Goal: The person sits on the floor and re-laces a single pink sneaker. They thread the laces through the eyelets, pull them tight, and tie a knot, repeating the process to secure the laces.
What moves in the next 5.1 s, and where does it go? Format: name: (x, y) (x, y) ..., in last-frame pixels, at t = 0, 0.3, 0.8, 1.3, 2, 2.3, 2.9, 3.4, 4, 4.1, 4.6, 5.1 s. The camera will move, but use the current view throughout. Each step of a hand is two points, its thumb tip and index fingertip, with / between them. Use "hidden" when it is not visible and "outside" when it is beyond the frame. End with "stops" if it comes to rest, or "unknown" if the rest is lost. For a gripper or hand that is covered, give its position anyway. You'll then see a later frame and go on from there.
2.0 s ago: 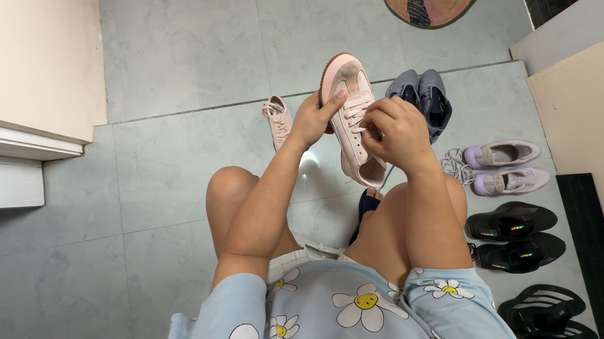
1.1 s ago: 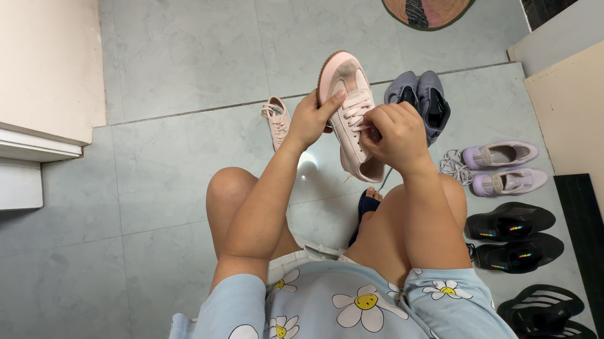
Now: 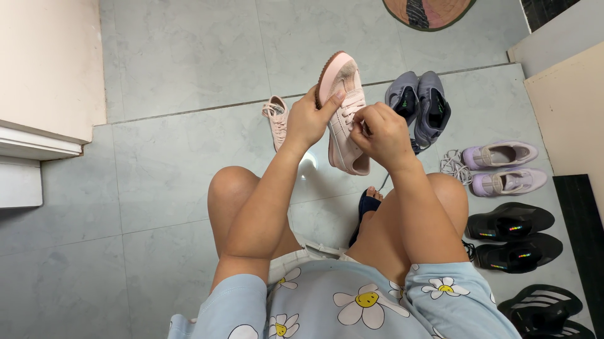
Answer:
pink sneaker: (344, 111) (339, 121) (331, 124) (334, 102) (331, 99) (338, 96) (354, 112) (353, 118) (344, 125) (344, 125) (335, 118) (336, 114)
pink shoelace: (353, 113) (370, 120) (355, 122) (330, 91) (340, 115) (383, 84) (367, 114) (362, 118) (353, 106) (353, 105) (339, 99) (340, 98)
left hand: (342, 93)/(331, 87) (343, 108)/(332, 96) (314, 89)/(320, 97) (316, 89)/(303, 90) (324, 102)/(322, 101) (326, 102)/(327, 102) (347, 118)/(352, 107) (362, 125)/(362, 120) (350, 114)/(350, 118) (348, 111)/(351, 115) (341, 106)/(344, 110) (338, 106)/(344, 106)
right hand: (356, 122)/(360, 118) (415, 102)/(424, 98) (400, 119)/(396, 111) (345, 106)/(340, 113) (378, 101)/(376, 96) (494, 81)/(496, 75) (409, 99)/(407, 88) (373, 106)/(367, 97) (353, 137)/(361, 128) (344, 144)/(355, 136) (346, 141)/(350, 131) (342, 145)/(347, 140)

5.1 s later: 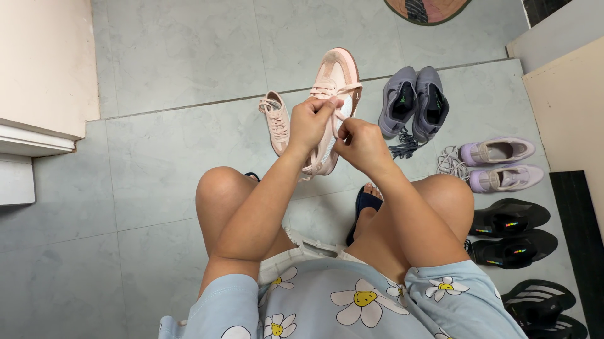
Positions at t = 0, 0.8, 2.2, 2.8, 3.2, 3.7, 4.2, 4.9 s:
pink sneaker: (332, 111) (342, 113) (344, 117) (334, 94) (360, 86) (346, 79) (379, 71) (368, 65)
pink shoelace: (337, 94) (356, 102) (352, 99) (336, 77) (369, 93) (352, 69) (380, 84) (368, 77)
left hand: (334, 103)/(340, 103) (341, 122)/(326, 81) (349, 118)/(332, 81) (337, 97)/(327, 82) (343, 149)/(352, 142) (349, 107)/(344, 99) (359, 168)/(363, 168) (352, 100)/(342, 83)
right hand: (339, 142)/(343, 138) (349, 111)/(354, 107) (344, 106)/(350, 99) (346, 117)/(348, 103) (388, 85)/(394, 94) (369, 93)/(376, 97) (400, 88)/(406, 94) (389, 92)/(394, 99)

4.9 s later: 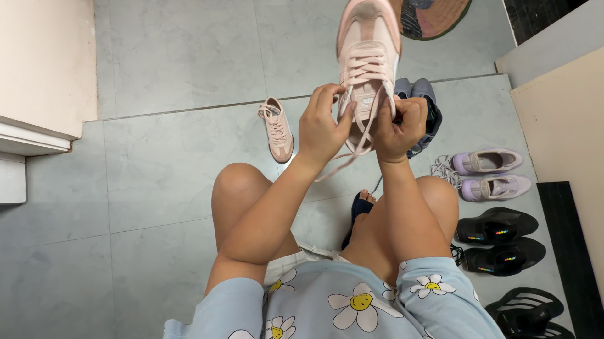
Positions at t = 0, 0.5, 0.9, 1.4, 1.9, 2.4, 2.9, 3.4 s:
pink sneaker: (368, 73) (371, 70) (345, 88) (287, 116) (341, 102) (339, 112) (335, 122) (336, 111)
pink shoelace: (368, 85) (368, 79) (346, 90) (357, 112) (348, 115) (342, 131) (342, 135) (343, 107)
left hand: (352, 106)/(343, 89) (333, 100)/(341, 85) (319, 98)/(317, 97) (277, 106)/(282, 100) (319, 111)/(322, 104) (322, 123)/(324, 117) (323, 123)/(327, 113) (322, 114)/(326, 100)
right hand: (388, 99)/(393, 106) (363, 107)/(376, 106) (344, 122)/(348, 118) (496, 85)/(481, 95) (390, 89)/(383, 80) (345, 109)/(349, 106) (337, 113)/(344, 110) (345, 110)/(350, 102)

